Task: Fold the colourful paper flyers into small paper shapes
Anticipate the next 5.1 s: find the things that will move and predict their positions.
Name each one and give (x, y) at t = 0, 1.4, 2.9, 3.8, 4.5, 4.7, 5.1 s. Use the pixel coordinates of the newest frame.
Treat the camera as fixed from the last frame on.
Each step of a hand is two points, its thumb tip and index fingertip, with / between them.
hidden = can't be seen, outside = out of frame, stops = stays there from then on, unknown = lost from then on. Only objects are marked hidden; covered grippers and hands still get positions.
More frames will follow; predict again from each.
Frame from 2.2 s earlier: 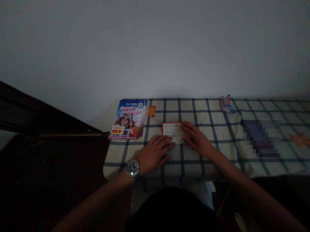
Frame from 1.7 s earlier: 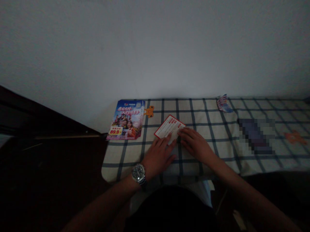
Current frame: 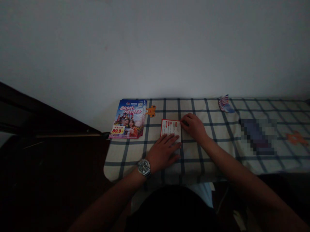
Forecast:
left hand: (179, 156)/(182, 145) (174, 151)/(179, 144) (173, 149)/(179, 143) (173, 143)/(175, 140) (174, 135)/(175, 128) (172, 131)/(173, 125) (172, 125)/(172, 121)
right hand: (181, 122)/(181, 123) (181, 137)/(180, 135) (182, 148)/(179, 138) (183, 146)/(180, 141) (182, 133)/(180, 133) (181, 132)/(181, 133) (181, 130)/(181, 132)

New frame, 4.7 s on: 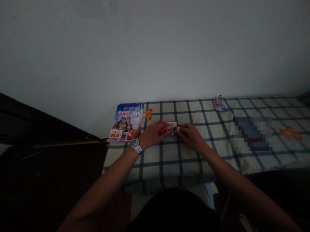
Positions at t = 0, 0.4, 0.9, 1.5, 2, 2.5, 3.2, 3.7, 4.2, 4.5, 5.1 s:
red and white folded paper flyer: (168, 129) (169, 129) (170, 128) (170, 129) (170, 129) (170, 128) (171, 135) (169, 134) (172, 134) (183, 134) (221, 142)
left hand: (169, 133)/(170, 126) (168, 127)/(169, 123) (169, 127)/(169, 122) (167, 127)/(168, 122) (167, 128)/(168, 122) (167, 126)/(169, 122) (171, 128)/(170, 128) (169, 127)/(168, 128) (172, 127)/(171, 128) (182, 127)/(181, 127) (220, 135)/(218, 135)
right hand: (178, 133)/(178, 134) (178, 131)/(178, 133) (177, 126)/(178, 126) (174, 127)/(173, 121) (175, 127)/(175, 122) (176, 123)/(175, 121) (174, 126)/(175, 128) (174, 126)/(173, 126) (177, 125)/(175, 125) (191, 128)/(189, 124) (236, 140)/(237, 135)

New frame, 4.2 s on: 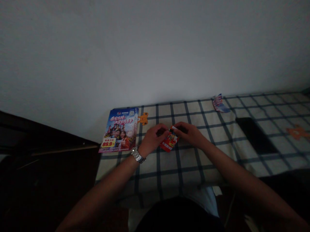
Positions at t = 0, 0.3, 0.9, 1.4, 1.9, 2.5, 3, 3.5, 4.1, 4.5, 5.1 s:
red and white folded paper flyer: (170, 140) (181, 140) (224, 147) (233, 150) (224, 147) (192, 138) (173, 138) (171, 140) stops
left hand: (169, 132)/(168, 133) (180, 132)/(179, 132) (222, 140)/(220, 140) (231, 142)/(229, 142) (224, 139)/(222, 139) (191, 130)/(188, 130) (171, 131)/(169, 132) (168, 134)/(166, 134) stops
right hand: (174, 131)/(173, 130) (190, 133)/(188, 128) (240, 143)/(241, 138) (245, 145)/(248, 140) (243, 145)/(243, 142) (206, 133)/(203, 131) (176, 129)/(175, 126) (169, 129)/(171, 129) (169, 131)/(169, 131) (171, 132)/(171, 129) (171, 132)/(173, 128)

